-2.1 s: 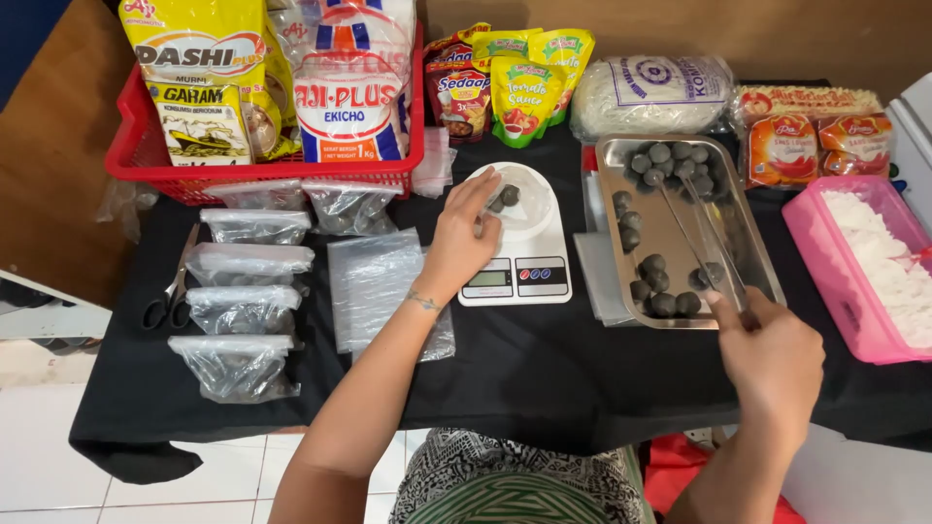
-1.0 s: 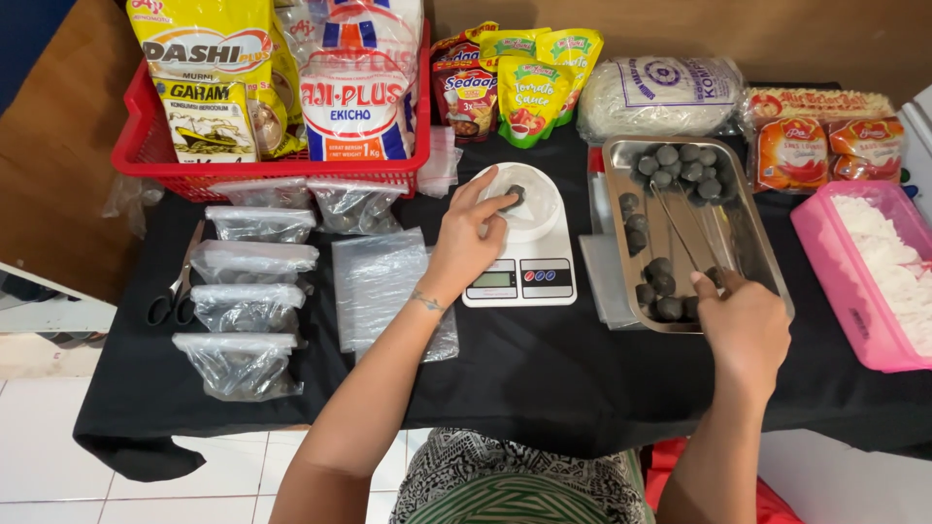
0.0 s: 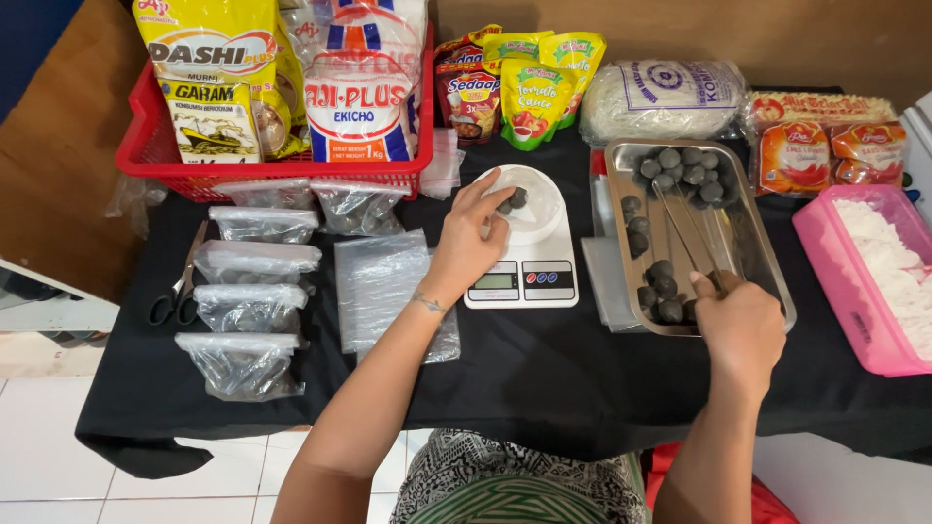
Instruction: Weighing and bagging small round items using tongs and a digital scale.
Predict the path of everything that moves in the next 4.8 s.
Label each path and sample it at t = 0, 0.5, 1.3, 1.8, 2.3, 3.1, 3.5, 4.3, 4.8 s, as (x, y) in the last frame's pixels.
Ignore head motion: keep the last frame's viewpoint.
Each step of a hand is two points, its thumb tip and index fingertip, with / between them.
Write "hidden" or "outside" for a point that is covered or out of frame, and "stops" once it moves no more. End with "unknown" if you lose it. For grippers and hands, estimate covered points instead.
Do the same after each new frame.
metal tongs: (696, 239) (697, 239) (702, 229) (667, 237) (621, 248) (586, 264) (587, 263) (612, 204) (558, 120)
small dark ball: (664, 182) (665, 182) (664, 155) (615, 152) (557, 169) (525, 198) (519, 213) stops
right hand: (698, 276)/(710, 287) (705, 278)/(716, 277) (715, 283)/(730, 315) (692, 298)/(716, 283) (648, 314)/(674, 293) (615, 324)/(638, 302) (614, 324)/(638, 300) (616, 288)/(644, 267) (569, 207)/(594, 184)

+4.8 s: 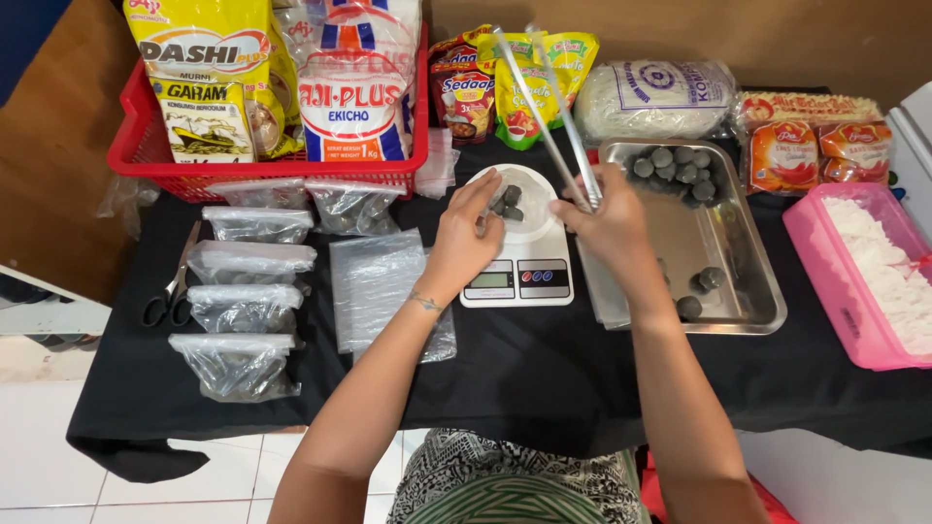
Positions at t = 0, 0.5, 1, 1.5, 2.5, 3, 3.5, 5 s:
metal tongs: (550, 119) (540, 101) (551, 98) (701, 91) (745, 239) (725, 215) (722, 212) (723, 207)
small dark ball: (683, 154) (683, 154) (683, 154) (683, 154) (683, 154) (683, 154) (688, 153) (679, 119)
right hand: (562, 206)/(586, 183) (551, 187)/(566, 169) (557, 187)/(575, 170) (699, 174)/(693, 158) (760, 281)/(779, 264) (733, 259)/(741, 250) (730, 255)/(747, 242) (739, 261)/(754, 240)

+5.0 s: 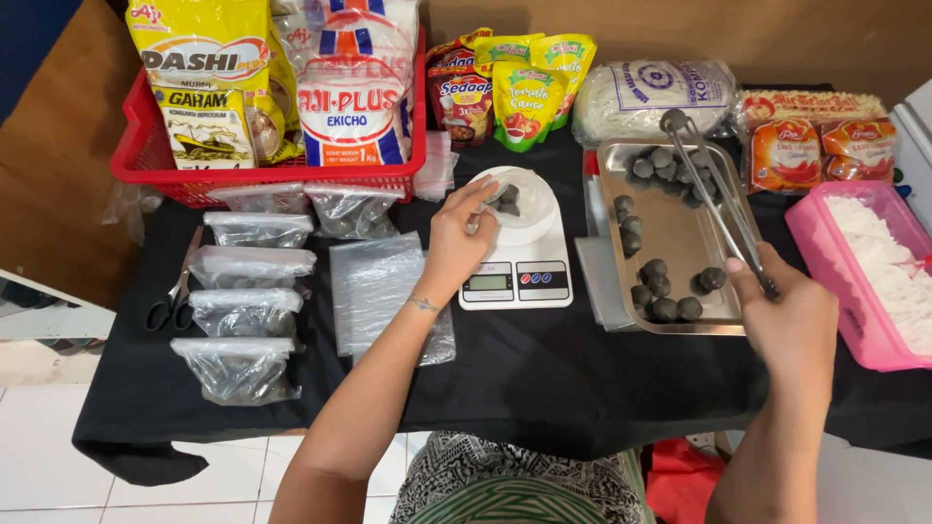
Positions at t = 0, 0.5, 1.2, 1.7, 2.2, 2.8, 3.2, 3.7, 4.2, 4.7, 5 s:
metal tongs: (721, 208) (649, 232) (588, 252) (588, 241) (593, 242) (561, 117) (536, 100) (570, 92) (556, 96) stops
small dark ball: (674, 121) (579, 149) (517, 192) (524, 193) (527, 198) (526, 197) (524, 193) (524, 191) (525, 195) stops
right hand: (737, 263)/(752, 241) (678, 292)/(691, 267) (627, 299)/(637, 273) (633, 287)/(645, 262) (636, 297)/(650, 267) (571, 206)/(594, 188) (548, 191)/(562, 170) (563, 180)/(574, 168) (556, 187)/(570, 177) (551, 187)/(570, 182) (545, 189)/(566, 184)

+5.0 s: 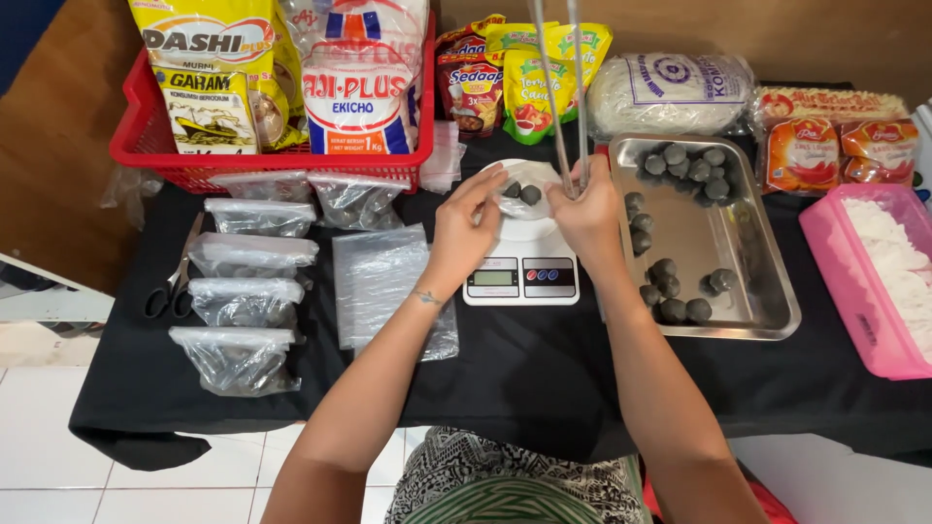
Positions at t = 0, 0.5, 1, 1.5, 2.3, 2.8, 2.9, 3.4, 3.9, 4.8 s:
metal tongs: (562, 93) (565, 92) (584, 91) (591, 94) (557, 104) (566, 93) (593, 88) (675, 78) (795, 239) (748, 252)
right hand: (552, 184)/(574, 179) (556, 186)/(580, 175) (556, 181)/(584, 174) (558, 179)/(587, 172) (558, 196)/(582, 183) (552, 175)/(583, 166) (558, 168)/(589, 158) (695, 169)/(681, 159) (792, 297)/(824, 287) (763, 296)/(778, 301)

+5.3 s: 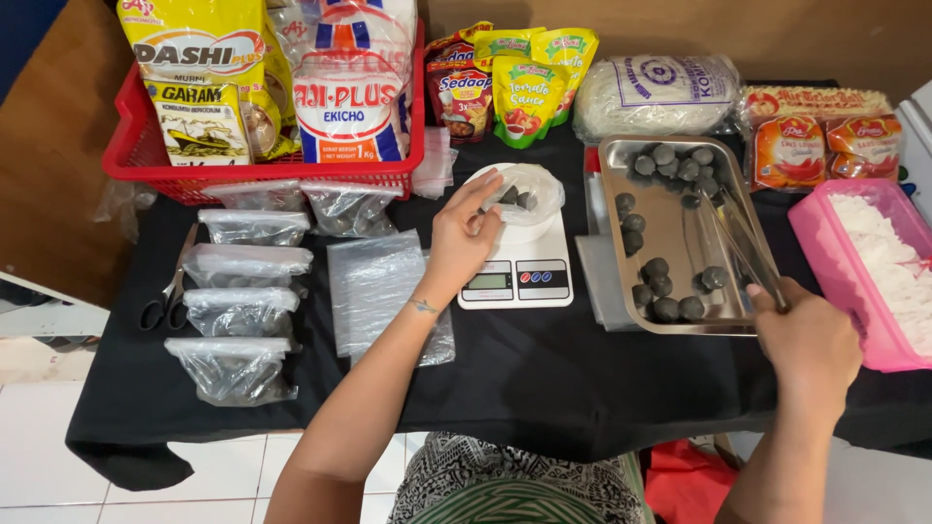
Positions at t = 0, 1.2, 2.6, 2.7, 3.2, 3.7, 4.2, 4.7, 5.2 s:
metal tongs: (744, 247) (744, 239) (594, 246) (594, 245) (587, 237) (587, 240) (590, 238) (605, 248) (683, 229)
small dark ball: (708, 186) (681, 145) (522, 190) stops
right hand: (759, 291)/(772, 296) (761, 296)/(787, 279) (624, 289)/(639, 264) (626, 287)/(641, 262) (616, 284)/(638, 262) (612, 284)/(637, 263) (617, 288)/(640, 265) (645, 306)/(661, 274) (719, 312)/(746, 284)

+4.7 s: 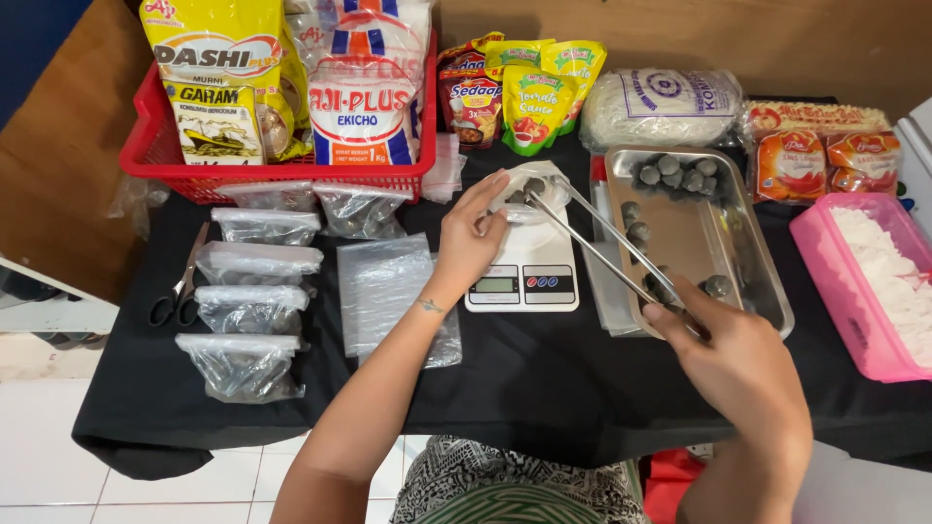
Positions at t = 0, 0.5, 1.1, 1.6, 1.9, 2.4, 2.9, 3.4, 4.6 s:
metal tongs: (613, 253) (690, 237) (740, 236) (784, 259) (754, 256) (732, 247) (728, 242) (739, 248) (643, 249)
small dark ball: (692, 180) (692, 180) (692, 180) (692, 180) (692, 180) (692, 180) (692, 180) (708, 187) (569, 172)
right hand: (652, 310)/(668, 280) (725, 318)/(750, 292) (767, 315)/(793, 299) (788, 308)/(815, 306) (766, 301)/(785, 308) (750, 288)/(773, 278) (745, 281)/(768, 274) (754, 290)/(772, 287) (683, 310)/(702, 278)

